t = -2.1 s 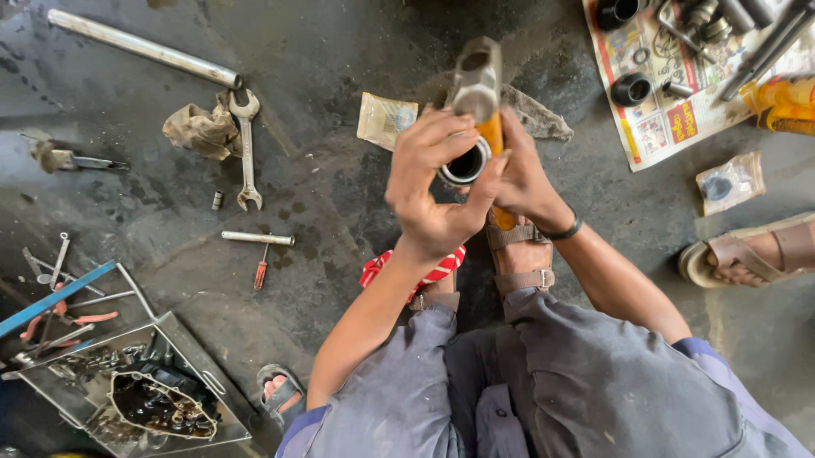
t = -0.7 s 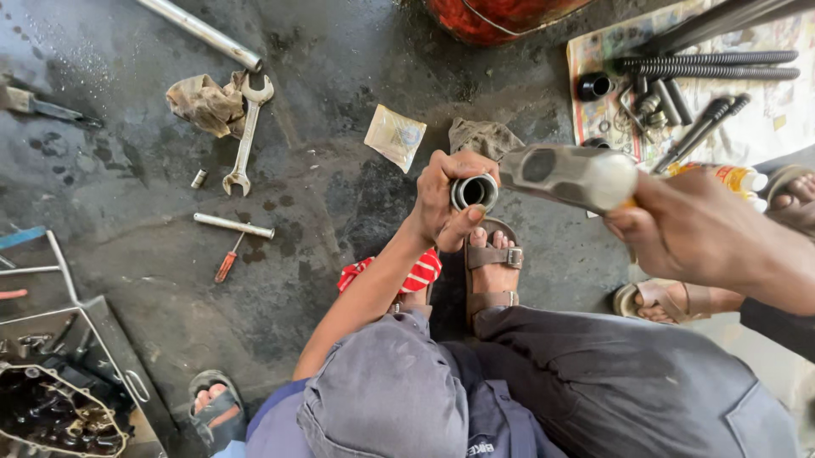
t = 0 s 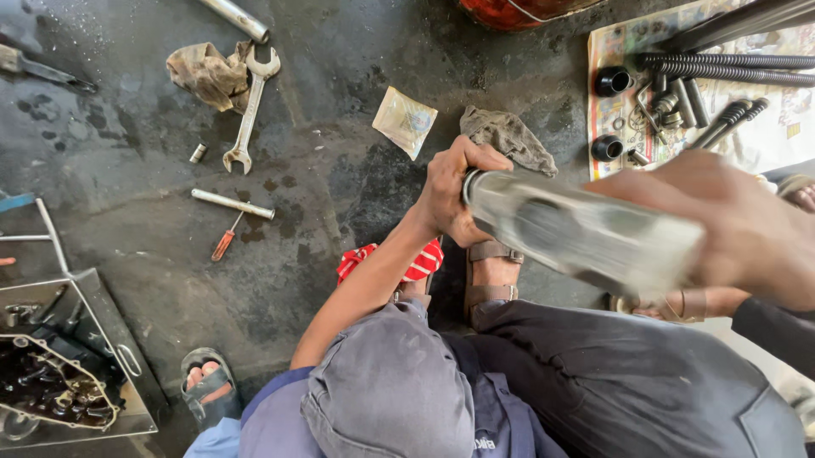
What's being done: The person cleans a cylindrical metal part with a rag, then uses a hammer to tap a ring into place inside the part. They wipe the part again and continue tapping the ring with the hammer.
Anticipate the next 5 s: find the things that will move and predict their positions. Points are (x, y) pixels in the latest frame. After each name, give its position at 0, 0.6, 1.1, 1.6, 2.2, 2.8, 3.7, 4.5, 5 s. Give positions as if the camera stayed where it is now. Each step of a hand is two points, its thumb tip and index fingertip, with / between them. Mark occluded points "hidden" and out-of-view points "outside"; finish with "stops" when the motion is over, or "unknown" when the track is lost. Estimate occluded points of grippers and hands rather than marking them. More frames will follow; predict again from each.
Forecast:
hammer with orange handle: (611, 239) (567, 197) (553, 189) (541, 222) (590, 216) (537, 215) (638, 250) (615, 177) (541, 248)
left hand: (512, 224)/(487, 167) (489, 213)/(478, 163) (490, 210)/(480, 133) (512, 208)/(500, 166) (503, 211)/(487, 145) (502, 216)/(491, 167) (510, 206)/(490, 165) (497, 196)/(475, 154) (460, 167)/(469, 150)
right hand: (580, 239)/(549, 198) (596, 224)/(598, 195) (591, 220)/(605, 200) (588, 250)/(574, 205) (591, 232)/(585, 200) (563, 234)/(565, 203) (636, 263)/(621, 231) (617, 202)/(606, 209) (582, 197)/(577, 215)

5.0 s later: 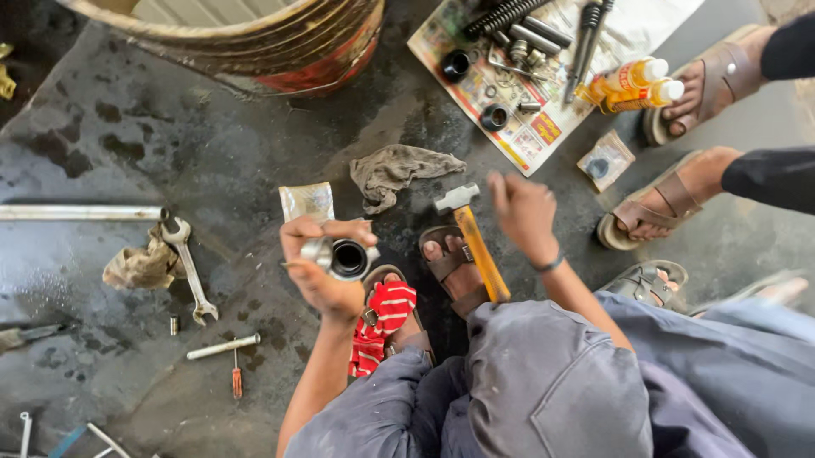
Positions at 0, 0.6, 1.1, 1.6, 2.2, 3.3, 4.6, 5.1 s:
silver fork tube: (346, 258) (333, 259) (356, 229) (373, 216) (368, 215) (366, 215) (322, 226) (328, 242)
small metal bushing: hidden (286, 233) hidden hidden (333, 207) (334, 202) (286, 203) (298, 218)
thin wire retaining ring: hidden hidden (422, 176) (351, 225) (370, 222) (361, 207) hidden hidden
left hand: (293, 269)/(319, 233) (278, 238)/(273, 219) (312, 215)/(334, 196) (330, 202)/(346, 192) (327, 211)/(346, 193) (359, 227)/(341, 206) (320, 242)/(288, 205) (329, 245)/(301, 223)
right hand: (490, 177)/(502, 191) (511, 83)/(521, 77) (449, 182)/(445, 185) (387, 240)/(351, 221) (399, 209)/(374, 217) (398, 222)/(373, 219) (350, 230)/(339, 226) (339, 265)/(343, 231)

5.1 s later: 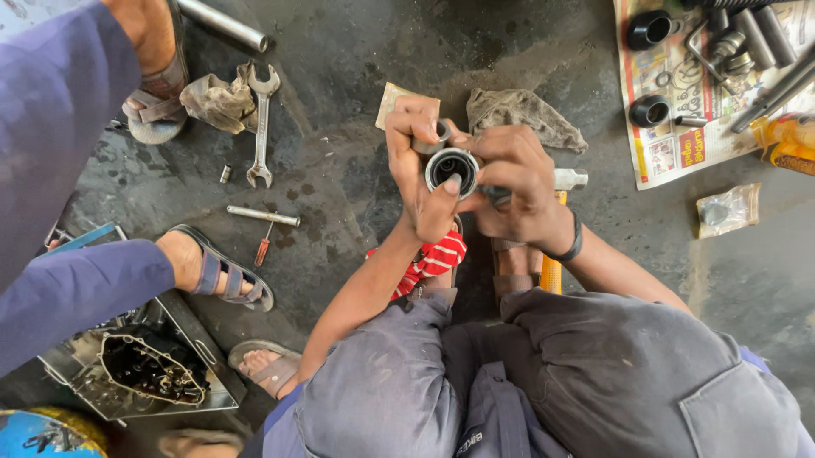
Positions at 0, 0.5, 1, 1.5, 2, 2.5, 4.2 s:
silver fork tube: (452, 173) (474, 177) (472, 193) (455, 183) (481, 163) (540, 195) hidden
small metal bushing: (434, 134) (468, 127) (448, 153) (433, 148) (447, 136) (490, 190) (419, 165)
left hand: (455, 178)/(430, 139) (453, 156)/(471, 134) (438, 170)/(448, 154) (419, 159)/(430, 142) (450, 160)/(444, 144) (522, 212)/(495, 201) (463, 167)/(457, 154)
right hand: (448, 202)/(478, 170) (458, 215)/(482, 191) (475, 207)/(476, 206) (456, 197)/(458, 177) (508, 185)/(496, 147) (559, 199)/(552, 170) unknown

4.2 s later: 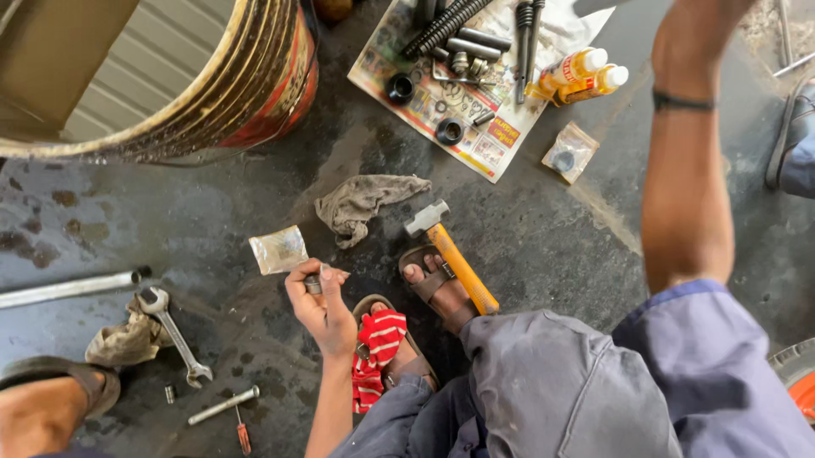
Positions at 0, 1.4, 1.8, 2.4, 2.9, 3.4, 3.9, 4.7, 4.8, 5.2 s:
silver fork tube: hidden hidden (461, 154) (272, 357) (248, 357) (224, 366) (218, 356) (204, 390) (191, 400) (214, 418)
red and white striped rag: (377, 352) (372, 336) (370, 343) (314, 301) (376, 236) (326, 307) (363, 350) (349, 287) (332, 326) (300, 316)
small metal bushing: (313, 284) (309, 256) stops
left hand: (328, 272)/(320, 264) (380, 345)/(377, 307) (332, 297)/(357, 310) (253, 352)/(264, 322) (239, 346)/(242, 305) (237, 343)/(233, 335) (240, 348)/(235, 341) (223, 369)/(209, 363) (227, 372)/(212, 367) (286, 363)/(268, 359)

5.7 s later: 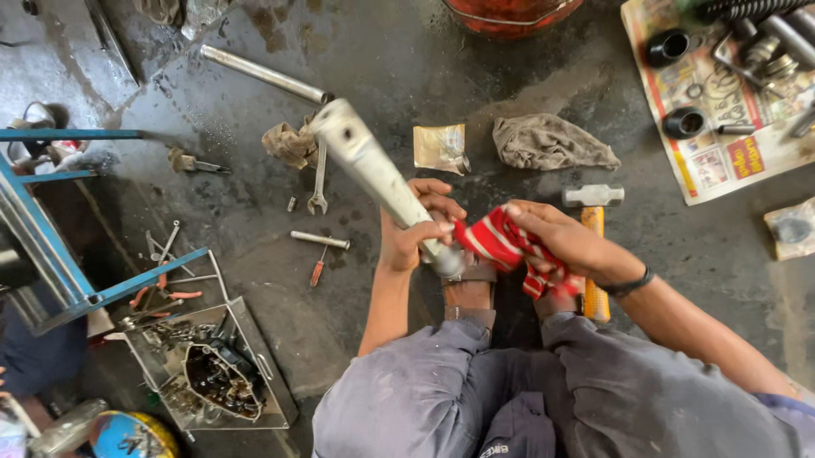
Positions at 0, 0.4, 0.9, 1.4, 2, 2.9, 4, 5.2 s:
silver fork tube: (386, 184) (476, 241) (510, 204) (498, 191) (460, 219) (423, 213) (465, 218) (554, 157)
red and white striped rag: (512, 247) (517, 211) (532, 136) (532, 177) (508, 202) (514, 269) (514, 269) (510, 287)
plastic packet with black seal ring: (792, 229) (792, 229) (792, 229) (792, 229) (792, 229) (792, 229) outside hidden
left hand: (446, 227)/(446, 191) (506, 208)/(505, 183) (499, 232)/(486, 208) (439, 215)/(438, 190) (431, 256)/(423, 208) (459, 205)/(441, 186) (498, 239)/(489, 216) (492, 307)/(489, 257)
right hand: (509, 203)/(489, 219) (566, 113)/(520, 106) (532, 176)/(516, 168) (514, 209)/(506, 183) (489, 247)/(503, 211) (557, 224)/(563, 215) outside unknown

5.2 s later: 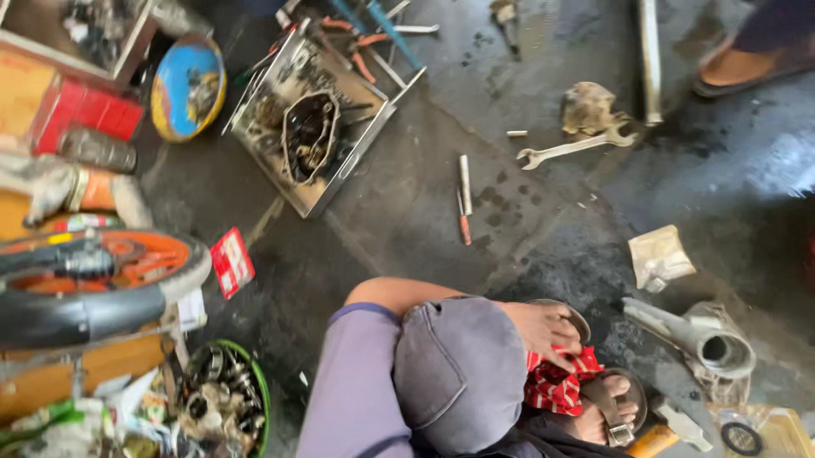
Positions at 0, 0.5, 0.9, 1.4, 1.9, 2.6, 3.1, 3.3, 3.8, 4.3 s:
red and white striped rag: (560, 378) (461, 232) (395, 283) (455, 344) (455, 344) hidden hidden hidden hidden hidden
plastic packet with black seal ring: hidden (799, 453) outside outside outside outside outside outside hidden hidden
left hand: (526, 366)/(570, 346) (401, 276)/(407, 240) (433, 377)/(471, 352) outside outside outside outside (804, 391)/(708, 348) (741, 418)/(734, 455) unknown

